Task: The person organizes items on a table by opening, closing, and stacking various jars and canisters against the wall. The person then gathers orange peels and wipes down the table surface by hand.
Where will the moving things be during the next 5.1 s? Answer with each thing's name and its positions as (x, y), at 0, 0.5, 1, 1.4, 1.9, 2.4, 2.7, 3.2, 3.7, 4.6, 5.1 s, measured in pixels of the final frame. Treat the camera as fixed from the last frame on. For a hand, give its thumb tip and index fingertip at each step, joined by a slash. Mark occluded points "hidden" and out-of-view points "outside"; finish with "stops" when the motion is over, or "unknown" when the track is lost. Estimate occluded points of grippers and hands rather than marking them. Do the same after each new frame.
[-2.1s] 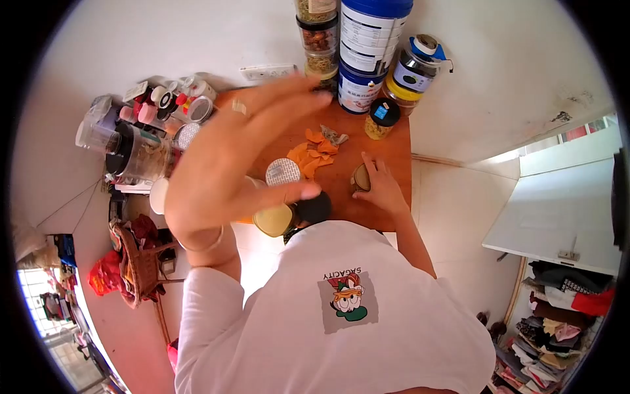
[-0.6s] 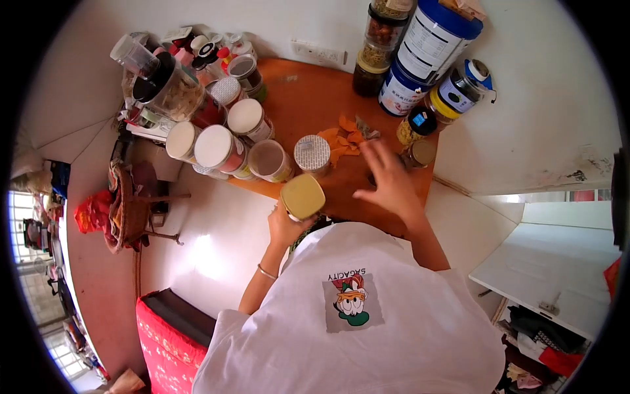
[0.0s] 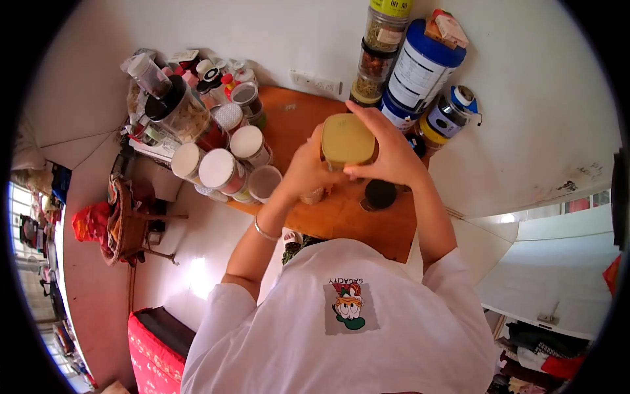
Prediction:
square jar with gold lid: (348, 144) (327, 88) (336, 85) (338, 83) (334, 93) stops
clear jar with brown contents and green label: (264, 183) (264, 183) (264, 183) (264, 183) (264, 183) (264, 183) (264, 183) (264, 183) (305, 160) (345, 176) (347, 176)
salmon-red canister with white lid: (223, 171) (223, 171) (223, 171) (223, 171) (223, 171) (223, 171) (223, 171) (223, 171) (223, 171) (223, 171) (252, 179)
left hand: (352, 175)/(340, 122) (331, 103)/(318, 78) (337, 103)/(336, 76) (336, 100)/(340, 74) (319, 91)/(309, 75) (325, 80)/(326, 66) (296, 137)/(296, 131) (273, 210)/(254, 202) (285, 210)/(254, 196) (256, 204)/(223, 198) (265, 198)/(230, 184)
right hand: (351, 168)/(349, 103) (361, 142)/(367, 122) (341, 126)/(345, 131) (343, 122)/(347, 130) (381, 138)/(379, 132) (376, 177)/(379, 163) (362, 181)/(363, 168) (298, 199)/(298, 169) (306, 171)/(322, 130) (341, 182)/(344, 148) (290, 197)/(293, 148)

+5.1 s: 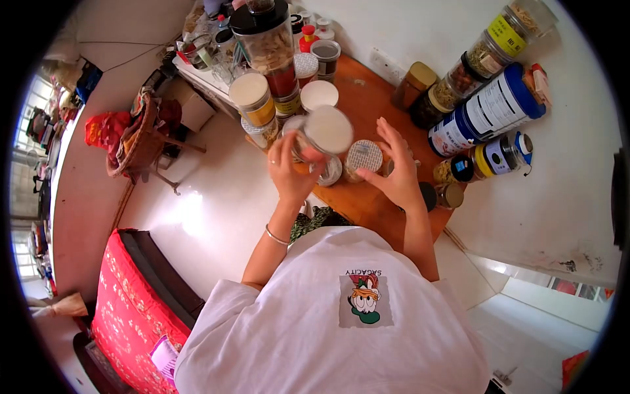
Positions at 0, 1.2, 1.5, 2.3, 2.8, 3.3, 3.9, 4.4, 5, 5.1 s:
salmon-red canister with white lid: (323, 135) (424, 60) (428, 62) (429, 64) (429, 64) (429, 64) (429, 64) (429, 64) hidden hidden
jar with pale mint label: (325, 56) (325, 56) (325, 56) (325, 56) (324, 54) (367, 45) (440, 47) (438, 47) (439, 41) (439, 41)
left hand: (322, 159)/(295, 131) (424, 83)/(418, 53) (425, 81)/(421, 53) (426, 92)/(410, 61) (351, 130)/(350, 117) (314, 133)/(315, 126) (312, 128)/(313, 120) (327, 112)/(323, 90) (428, 66)/(403, 31) (436, 69)/(410, 34)
right hand: (358, 168)/(379, 123) (411, 177)/(438, 150) (419, 178)/(438, 161) (467, 186)/(474, 180) (334, 65)/(328, 34) (371, 54)/(368, 24) (448, 56)/(437, 26) (448, 57)/(435, 23) (441, 50)/(446, 37) (439, 74)/(442, 63)

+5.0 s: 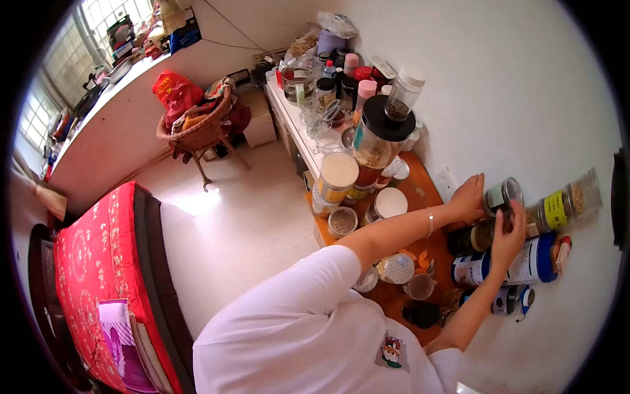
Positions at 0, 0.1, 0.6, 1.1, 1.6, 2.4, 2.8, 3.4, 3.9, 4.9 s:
jar with pale mint label: (503, 195) (503, 195) (506, 196) (506, 197) (505, 194) (505, 195) (505, 196) (499, 196) (498, 196) (489, 191)
left hand: (484, 213)/(479, 173) (488, 215)/(482, 175) (490, 220)/(492, 185) (490, 220)/(489, 186) (494, 217)/(490, 190) (492, 220)/(490, 187) (493, 218)/(494, 191) (476, 227)/(479, 202) (472, 228)/(478, 198) (457, 231)/(457, 206)
right hand: (502, 212)/(511, 201) (491, 231)/(497, 222) (463, 269)/(464, 265) (459, 272)/(461, 268) (455, 278)/(457, 273) (453, 278)/(456, 274) (453, 248)/(456, 243) (460, 236)/(454, 243) (453, 238)/(452, 243) (456, 267)/(458, 266)

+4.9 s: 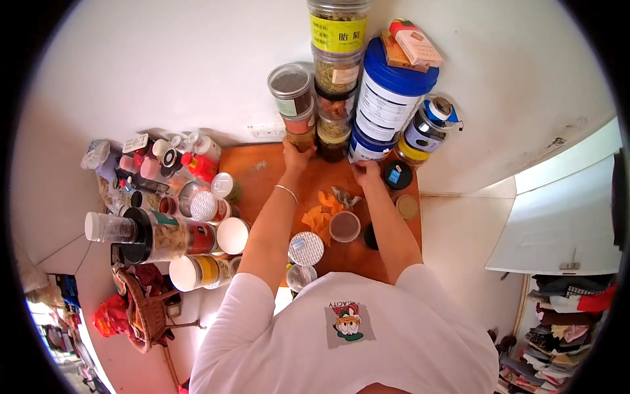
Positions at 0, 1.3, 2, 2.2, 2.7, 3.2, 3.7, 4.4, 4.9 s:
clear-lidded jar with dark contents and white label: (301, 277) (301, 277) (301, 277) (301, 277) (301, 277) (301, 277) (293, 266) (283, 57) (284, 57)
left hand: (316, 148)/(291, 134) (388, 283)/(411, 242) (378, 258)/(391, 245) (375, 272)/(384, 249) (329, 285)/(320, 271) (319, 279)/(285, 274) (311, 285)/(276, 255) (304, 67)/(268, 50) (311, 109)/(279, 84)
right hand: (358, 160)/(360, 156) (397, 253)/(391, 205) (374, 328)/(346, 301) (374, 271)/(355, 236) (390, 272)/(350, 297) (376, 255)/(359, 256) (370, 248)/(362, 244) (350, 252)/(347, 241) (351, 250)/(348, 240)

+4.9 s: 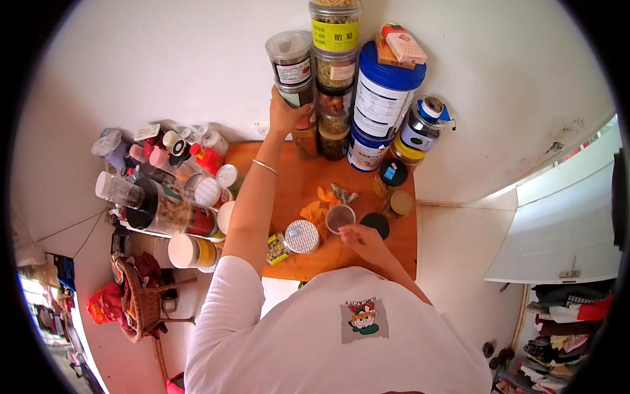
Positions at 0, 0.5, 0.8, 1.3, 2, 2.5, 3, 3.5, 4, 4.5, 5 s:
dark jar with black lid: (374, 227) (374, 227) (374, 227) (374, 227) (374, 227) (379, 239) (355, 206) (262, 11) (283, 18) (285, 39) (285, 39)
left hand: (312, 106)/(285, 82) (316, 104)/(283, 83) (316, 105)/(284, 87) (315, 105)/(283, 87) (315, 114)/(283, 99) (340, 215)/(336, 195) (358, 232)/(349, 201) (286, 31)/(255, 22) (309, 47)/(273, 24) (290, 77)/(253, 63) (297, 249)/(288, 223)
right hand: (345, 239)/(342, 230) (342, 239)/(340, 231) (342, 239)/(340, 232) (346, 239)/(343, 232) (400, 214)/(407, 202) (381, 246)/(381, 211) (406, 193)/(381, 179) (391, 197)/(373, 196) (388, 198)/(374, 198) (355, 218)/(359, 201) (314, 249)/(305, 212)

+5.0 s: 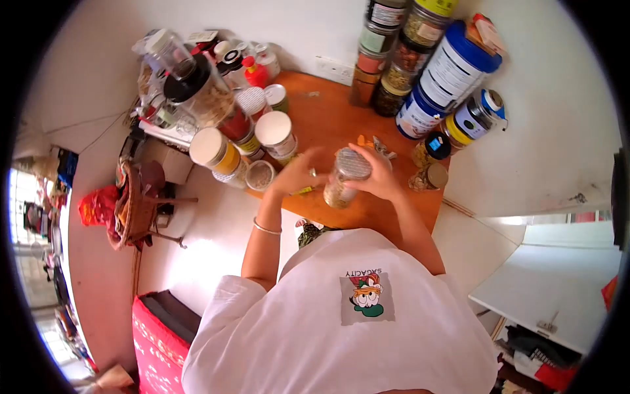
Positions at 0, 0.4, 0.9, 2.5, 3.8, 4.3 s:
clear jar with checkered lid: (346, 177) (348, 199) (348, 199) (348, 199) (305, 113) (329, 76)
white-lidded can with red Chinese label: (276, 133) (276, 133) (270, 137) (289, 174) (246, 198) (259, 183)
left hand: (331, 179)/(327, 152) (304, 203)/(294, 176) (284, 147)/(259, 134) (258, 173)/(290, 164) (224, 196)/(267, 191) (239, 187)/(266, 173)
right hand: (347, 186)/(351, 146) (347, 218)/(344, 173) (317, 179)/(321, 137) unknown

